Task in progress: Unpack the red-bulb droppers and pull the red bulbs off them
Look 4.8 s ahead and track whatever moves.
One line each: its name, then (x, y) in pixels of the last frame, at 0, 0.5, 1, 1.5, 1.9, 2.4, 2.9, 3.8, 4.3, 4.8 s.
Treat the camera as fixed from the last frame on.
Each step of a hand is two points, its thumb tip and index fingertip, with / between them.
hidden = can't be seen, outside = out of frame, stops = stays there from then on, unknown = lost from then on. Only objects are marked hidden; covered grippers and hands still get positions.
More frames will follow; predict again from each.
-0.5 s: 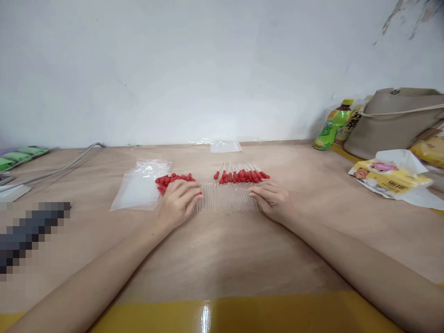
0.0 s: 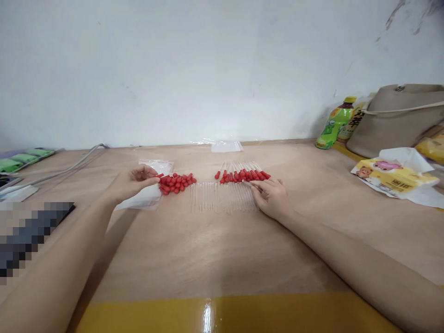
red rubber bulb: (160, 176) (159, 186) hidden hidden hidden hidden hidden hidden hidden hidden
clear dropper tube: (250, 186) (249, 195) hidden hidden hidden hidden hidden hidden hidden hidden
red rubber bulb: (217, 175) (217, 175) (217, 175) (214, 181) (212, 186) (219, 203) (224, 205) (223, 210) (204, 201) (181, 194)
clear dropper tube: (222, 166) (222, 166) (222, 166) (227, 173) (230, 179) (234, 202) (232, 205) (232, 210) (248, 192) (261, 186)
left hand: (161, 180)/(156, 176) (164, 189)/(156, 186) (190, 178)/(186, 182) (219, 173)/(213, 179) (211, 187)/(207, 188) (220, 207)/(217, 200) (226, 207)/(228, 204) (223, 211)/(227, 211) (205, 202)/(209, 198) unknown
right hand: (255, 187)/(251, 185) (245, 195)/(244, 190) (241, 205)/(242, 195) (257, 180)/(253, 189) (251, 189)/(251, 172) (239, 204)/(234, 201) (235, 209)/(228, 203) (240, 213)/(232, 208) (252, 198)/(245, 192) (267, 191)/(260, 185)

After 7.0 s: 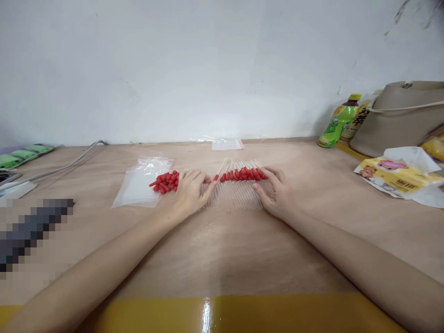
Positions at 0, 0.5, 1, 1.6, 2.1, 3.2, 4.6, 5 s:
red rubber bulb: (216, 179) (218, 209) (224, 209) (222, 213) (207, 208) (152, 177) hidden hidden
clear dropper tube: (223, 167) (234, 207) (231, 209) (230, 213) (240, 201) (245, 197) hidden hidden
red rubber bulb: hidden hidden hidden hidden (222, 178) (222, 178) (210, 182) (215, 206)
clear dropper tube: hidden hidden hidden hidden hidden hidden (224, 175) (230, 205)
left hand: (215, 181)/(209, 185) (217, 212)/(213, 207) (224, 212)/(228, 205) (224, 215)/(227, 211) (210, 210)/(214, 209) (153, 171)/(152, 174) (209, 184)/(207, 184) (212, 212)/(213, 209)
right hand: (257, 186)/(257, 170) (237, 209)/(231, 202) (233, 213)/(228, 205) (237, 216)/(231, 214) (248, 207)/(240, 203) (240, 202)/(243, 191) (250, 196)/(244, 182) (234, 211)/(228, 199)

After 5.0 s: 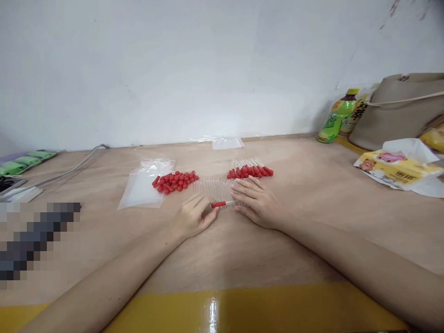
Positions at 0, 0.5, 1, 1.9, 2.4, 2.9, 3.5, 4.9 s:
red rubber bulb: (219, 203) (227, 206) (226, 211) (222, 216) (168, 168) (156, 176) hidden hidden
clear dropper tube: (233, 203) (234, 206) (233, 210) (233, 215) (255, 179) (253, 190) hidden hidden
red rubber bulb: hidden hidden hidden hidden hidden hidden (230, 174) (214, 198)
left hand: (216, 209)/(216, 206) (228, 208)/(231, 204) (226, 213)/(230, 210) (221, 217)/(224, 216) (170, 172)/(172, 166) (163, 173)/(155, 170) (181, 173)/(179, 173) (211, 201)/(211, 201)
right hand: (237, 208)/(231, 197) (237, 207)/(231, 201) (239, 213)/(231, 209) (245, 216)/(235, 212) (258, 183)/(253, 179) (251, 191)/(251, 184) (252, 189)/(252, 191) (245, 203)/(239, 185)

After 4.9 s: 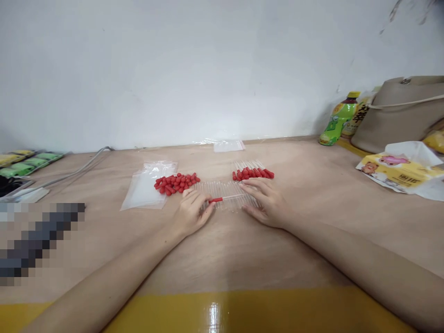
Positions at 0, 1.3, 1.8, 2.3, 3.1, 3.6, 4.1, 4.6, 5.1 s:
red rubber bulb: (215, 200) (227, 212) (210, 204) (158, 167) hidden hidden hidden hidden hidden
clear dropper tube: (234, 197) (234, 211) (250, 189) (251, 187) hidden hidden hidden hidden hidden
red rubber bulb: hidden hidden hidden hidden (234, 176) (238, 172) (232, 176) (223, 201) (232, 205)
clear dropper tube: hidden hidden hidden hidden hidden hidden (235, 166) (240, 199) (239, 205)
left hand: (212, 203)/(211, 203) (227, 214)/(232, 212) (208, 203)/(212, 199) (159, 170)/(158, 166) (207, 173)/(205, 175) (242, 173)/(236, 174) (233, 171)/(229, 173) (217, 204)/(218, 200) (233, 211)/(236, 204)
right hand: (245, 205)/(240, 187) (241, 214)/(233, 213) (254, 191)/(249, 186) (252, 190)/(249, 186) (248, 196)/(247, 195) (249, 198)/(249, 199) (250, 197)/(249, 199) (244, 203)/(239, 189) (242, 207)/(238, 204)

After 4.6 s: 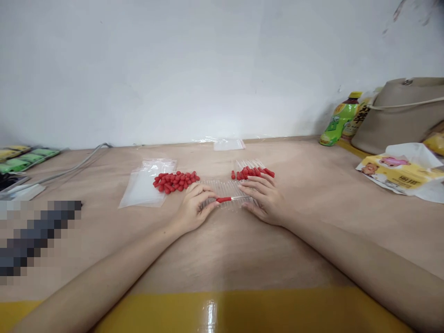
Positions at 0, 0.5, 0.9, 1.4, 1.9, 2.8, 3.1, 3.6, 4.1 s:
red rubber bulb: (223, 200) (232, 204) (234, 207) (231, 214) (229, 217) (153, 170) (148, 169) hidden hidden
clear dropper tube: (240, 198) (239, 204) (239, 207) (239, 213) (237, 215) (253, 187) (249, 193) hidden hidden
left hand: (217, 203)/(219, 199) (234, 210)/(237, 203) (235, 211)/(238, 205) (233, 215)/(236, 214) (229, 217)/(231, 216) (165, 169)/(160, 167) (157, 165)/(155, 168) (219, 178)/(217, 176) (239, 167)/(232, 172)
right hand: (245, 203)/(239, 188) (242, 206)/(238, 203) (241, 209)/(235, 207) (244, 216)/(238, 213) (248, 217)/(240, 214) (255, 188)/(251, 184) (243, 197)/(249, 186) (252, 193)/(252, 194) (253, 193)/(254, 197)

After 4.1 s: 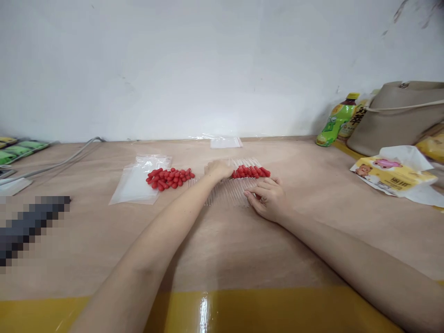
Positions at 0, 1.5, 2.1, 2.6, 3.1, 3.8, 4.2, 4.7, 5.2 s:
red rubber bulb: (232, 172) (221, 206) (218, 210) (206, 206) (154, 160) (149, 168) hidden hidden hidden
clear dropper tube: hidden (228, 206) (227, 210) (237, 197) (240, 186) (238, 192) hidden hidden hidden
red-bulb dropper: hidden hidden hidden hidden hidden hidden (235, 172) (239, 168) (220, 191)
left hand: (235, 165)/(228, 170) (220, 210)/(225, 204) (217, 213)/(221, 212) (207, 210)/(210, 211) (157, 165)/(158, 158) (154, 165)/(152, 166) (217, 175)/(213, 176) (243, 168)/(241, 167) (208, 194)/(210, 188)
right hand: (248, 192)/(248, 196) (232, 210)/(225, 203) (234, 213)/(229, 211) (244, 201)/(239, 198) (240, 187)/(236, 185) (235, 197)/(238, 191) (242, 198)/(244, 201) (242, 195)/(244, 199) (243, 193)/(244, 173)

